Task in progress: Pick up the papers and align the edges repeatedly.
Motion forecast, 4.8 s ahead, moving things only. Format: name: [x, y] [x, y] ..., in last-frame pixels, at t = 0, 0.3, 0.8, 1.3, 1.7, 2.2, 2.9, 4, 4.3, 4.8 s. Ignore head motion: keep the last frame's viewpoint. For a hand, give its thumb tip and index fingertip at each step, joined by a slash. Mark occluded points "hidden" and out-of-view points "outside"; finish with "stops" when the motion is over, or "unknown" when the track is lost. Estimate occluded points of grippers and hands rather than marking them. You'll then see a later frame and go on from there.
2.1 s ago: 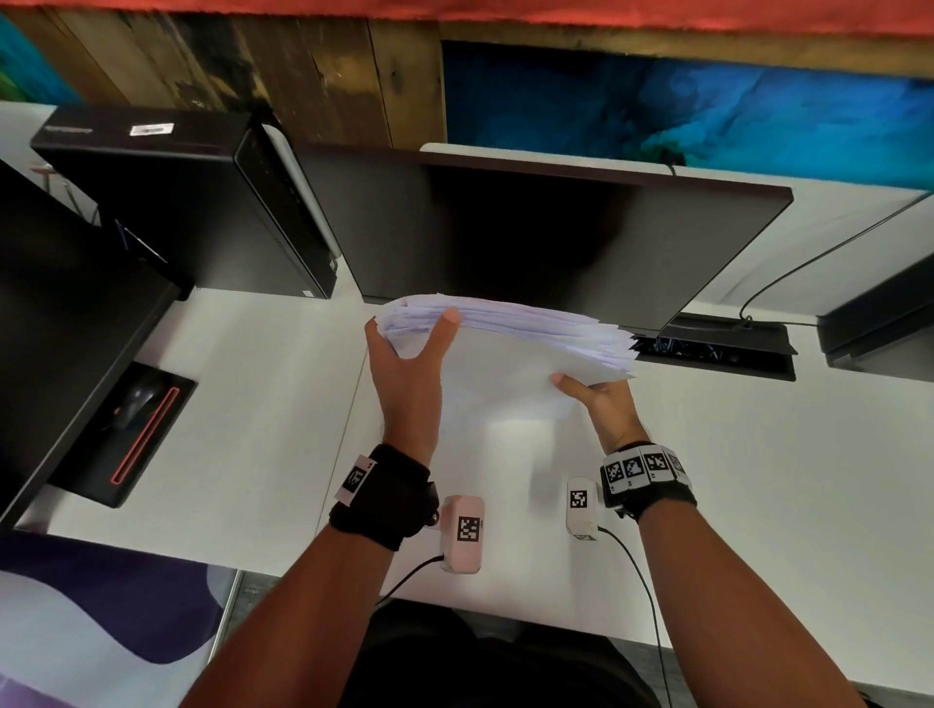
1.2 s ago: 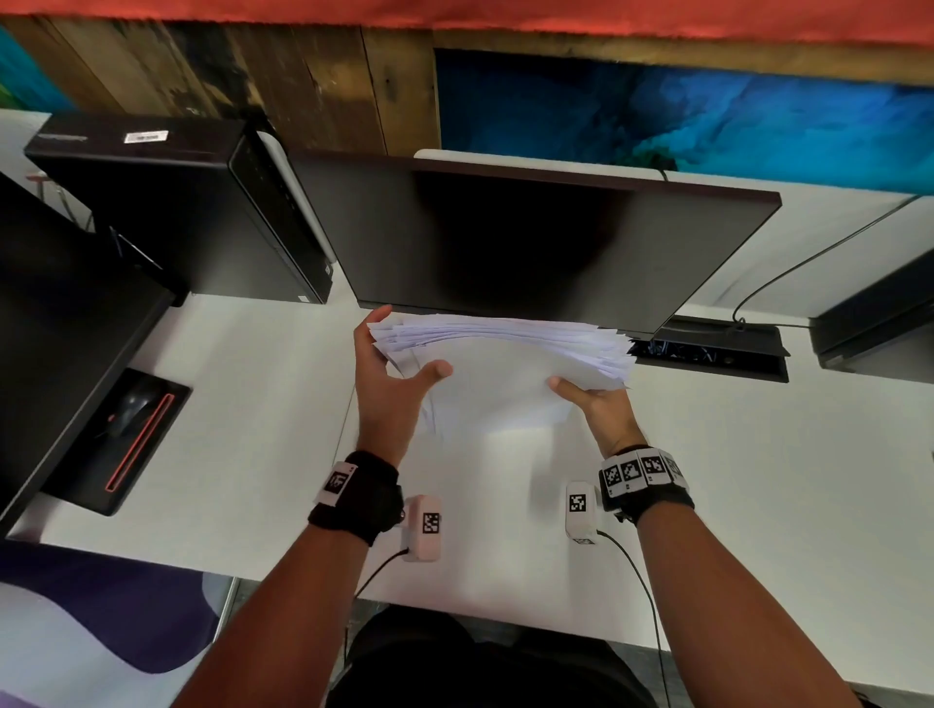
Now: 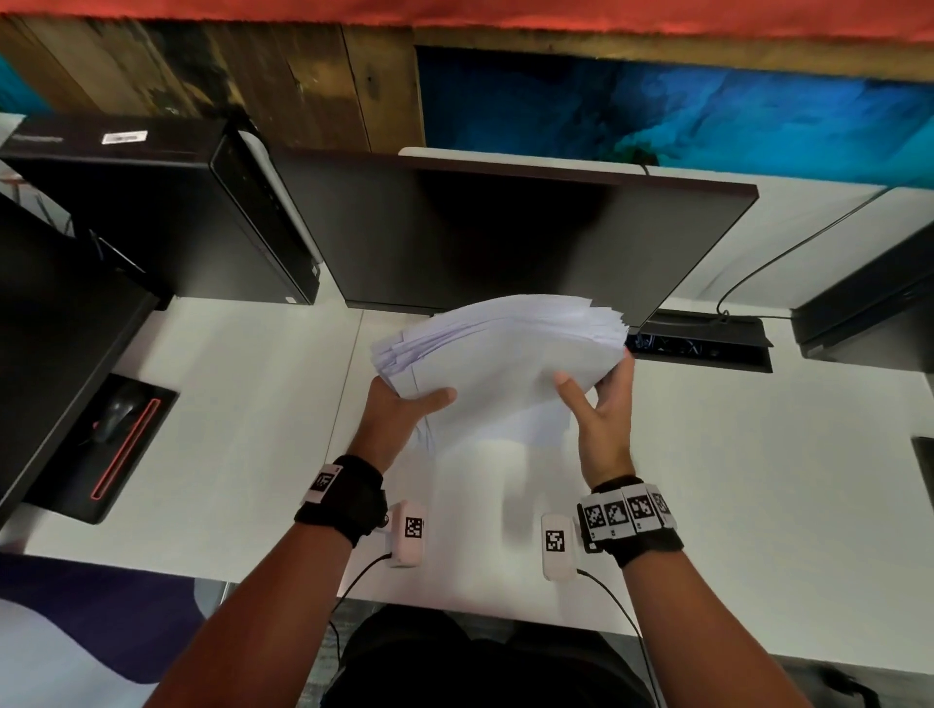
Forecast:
stack of white papers: [499, 369] [498, 385] [496, 382] [497, 383] [497, 386] [500, 392] [492, 394] [500, 388] [492, 378] [478, 367]
left hand: [454, 393]/[440, 353] [455, 405]/[439, 356] [456, 405]/[440, 348] [454, 406]/[440, 349] [457, 412]/[448, 360] [459, 413]/[456, 367] [461, 415]/[457, 372] [449, 395]/[444, 359] [439, 380]/[436, 358] [441, 381]/[425, 357]
right hand: [557, 376]/[596, 339] [575, 334]/[638, 320] [585, 342]/[633, 321] [586, 341]/[628, 317] [599, 336]/[630, 319] [596, 336]/[632, 317] [509, 338]/[630, 298] [551, 383]/[622, 309] [540, 370]/[547, 341] [524, 386]/[538, 362]

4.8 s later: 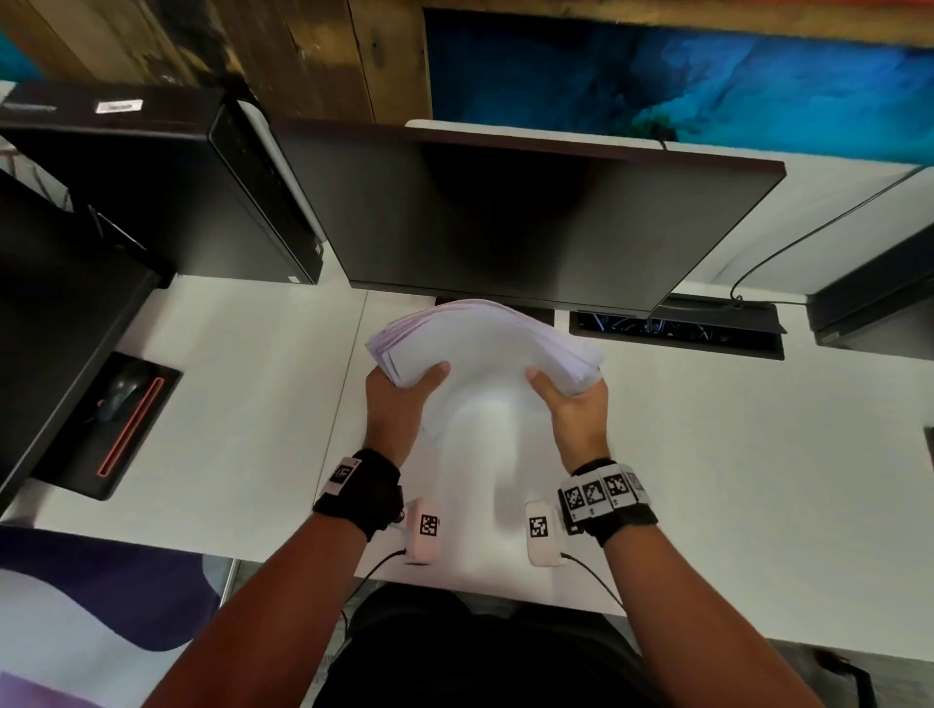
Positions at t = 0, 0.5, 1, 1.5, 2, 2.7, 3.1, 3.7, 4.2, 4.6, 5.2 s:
stack of white papers: [485, 350] [495, 354] [495, 350] [507, 350] [505, 331] [498, 349] [507, 362] [495, 362] [502, 355] [504, 362] [509, 380]
left hand: [447, 365]/[431, 339] [449, 370]/[434, 336] [451, 365]/[432, 320] [493, 334]/[485, 271] [456, 309]/[438, 311] [435, 390]/[429, 373] [439, 408]/[429, 374] [426, 384]/[411, 392] [435, 392]/[438, 375] [447, 414]/[448, 389] [430, 408]/[431, 383]
right hand: [531, 370]/[546, 346] [537, 372]/[564, 336] [538, 365]/[561, 313] [550, 349]/[551, 324] [571, 393]/[633, 371] [566, 391]/[583, 369] [561, 402]/[587, 369] [574, 388]/[581, 396] [565, 399]/[566, 392] [560, 410]/[563, 402] [570, 409]/[578, 388]

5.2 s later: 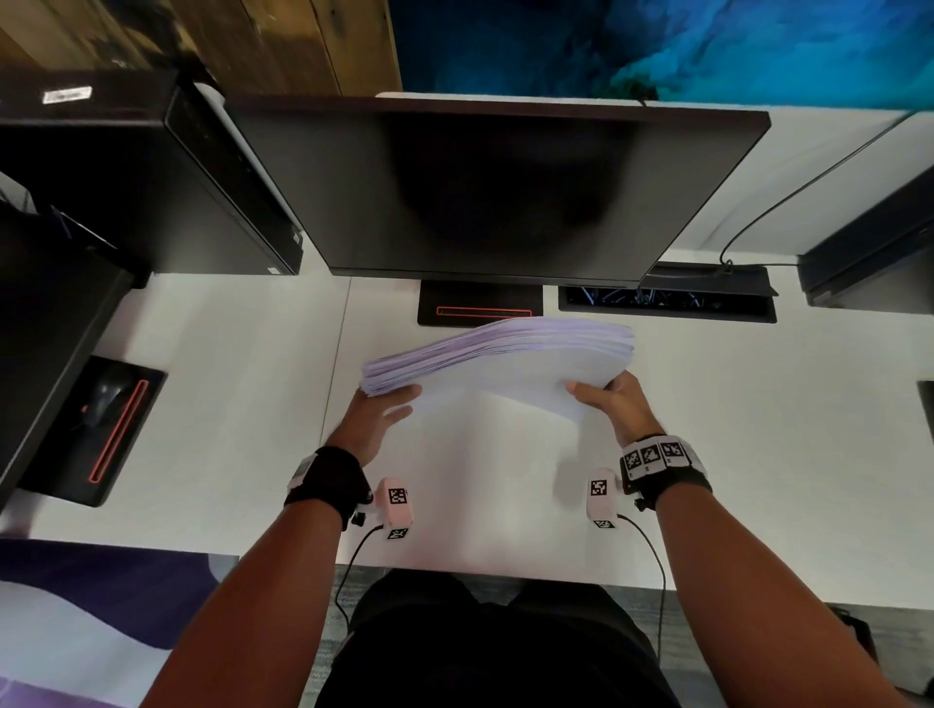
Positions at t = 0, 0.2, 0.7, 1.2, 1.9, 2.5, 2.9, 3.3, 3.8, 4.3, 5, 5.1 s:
stack of white papers: [498, 359] [496, 358] [495, 363] [488, 344] [493, 344] [494, 359] [492, 349] [495, 342] [495, 365] [504, 373] [488, 337] [486, 349]
left hand: [419, 393]/[418, 367] [414, 394]/[414, 370] [411, 387]/[413, 364] [416, 374]/[417, 353] [419, 384]/[410, 355] [418, 389]/[415, 365] [418, 380]/[417, 369] [431, 387]/[426, 376] [410, 363]/[397, 341] [514, 339]/[529, 340] [437, 361]/[429, 333] [440, 374]/[433, 343]
right hand: [562, 385]/[569, 363] [572, 382]/[590, 332] [565, 380]/[588, 341] [569, 373]/[566, 374] [560, 389]/[599, 336] [565, 392]/[579, 361] [568, 377]/[576, 369] [565, 386]/[567, 387] [579, 369]/[583, 349] [578, 381]/[590, 356] [552, 344]/[557, 322] [546, 355]/[551, 336]

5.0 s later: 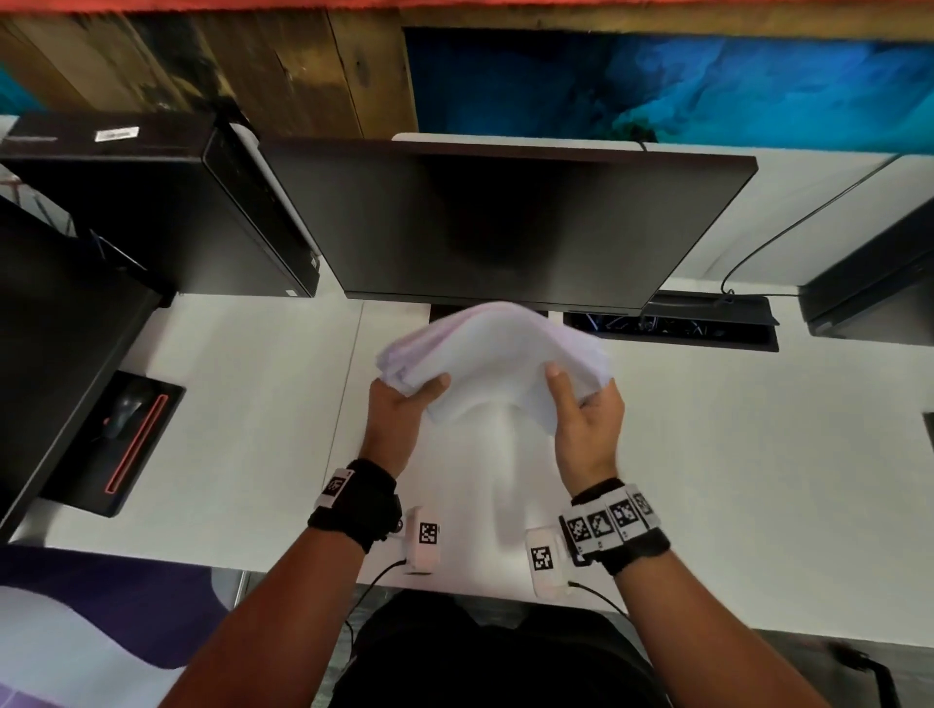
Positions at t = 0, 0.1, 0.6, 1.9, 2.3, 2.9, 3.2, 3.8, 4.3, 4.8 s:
stack of white papers: [493, 359] [491, 371] [497, 369] [504, 361] [506, 364] [507, 373] [507, 368] [505, 372] [509, 365] [502, 356]
left hand: [445, 382]/[438, 355] [447, 394]/[441, 364] [451, 373]/[418, 328] [459, 372]/[422, 309] [463, 377]/[420, 314] [463, 382]/[423, 329] [433, 326]/[430, 309] [418, 321]/[431, 320] [471, 369]/[424, 322] [458, 360]/[444, 333]
right hand: [554, 367]/[559, 346] [549, 378]/[554, 359] [534, 377]/[577, 316] [542, 365]/[613, 290] [546, 374]/[604, 303] [547, 366]/[606, 306] [588, 326]/[601, 302] [603, 324]/[592, 311] [553, 363]/[602, 302] [540, 362]/[549, 345]

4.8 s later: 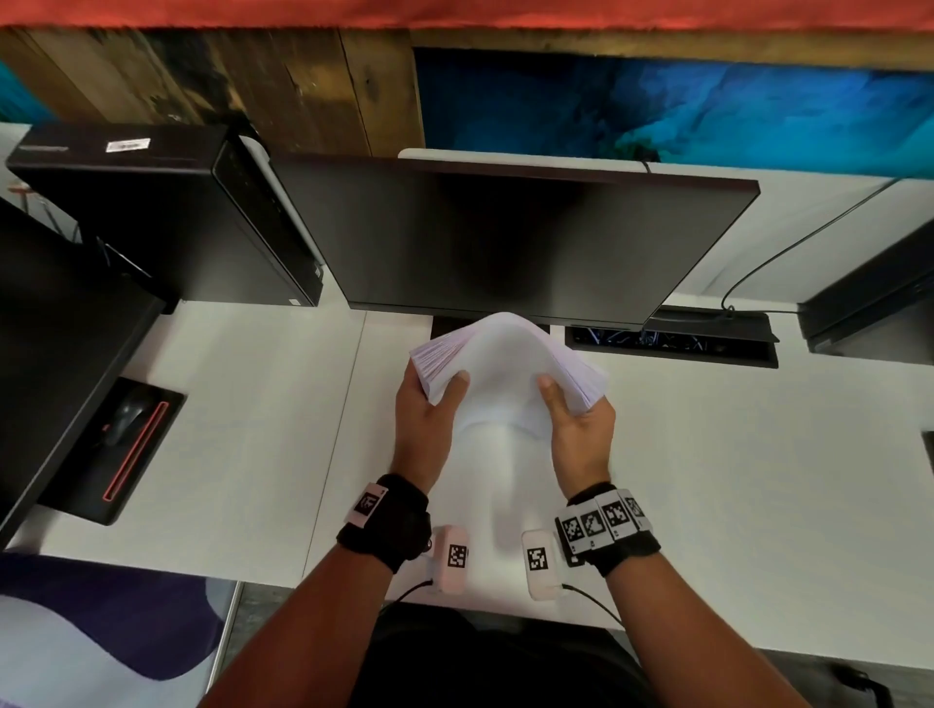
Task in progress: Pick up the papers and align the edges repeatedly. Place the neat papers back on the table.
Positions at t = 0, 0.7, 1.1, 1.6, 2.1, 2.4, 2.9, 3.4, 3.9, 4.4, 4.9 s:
left hand: [462, 374]/[448, 347] [440, 349]/[429, 321] [478, 412]/[438, 354] [478, 427]/[464, 386] [478, 430]/[466, 387] [482, 431]/[467, 387] [474, 410]/[459, 365] [470, 403]/[463, 367] [465, 406]/[459, 372] [476, 453]/[450, 393] [456, 387]/[446, 354]
right hand: [543, 377]/[552, 360] [549, 400]/[562, 372] [542, 412]/[551, 386] [535, 421]/[545, 399] [534, 431]/[544, 401] [530, 436]/[545, 398] [531, 430]/[544, 401] [538, 427]/[558, 398] [538, 414]/[555, 387] [549, 392]/[551, 363] [551, 390]/[556, 363]

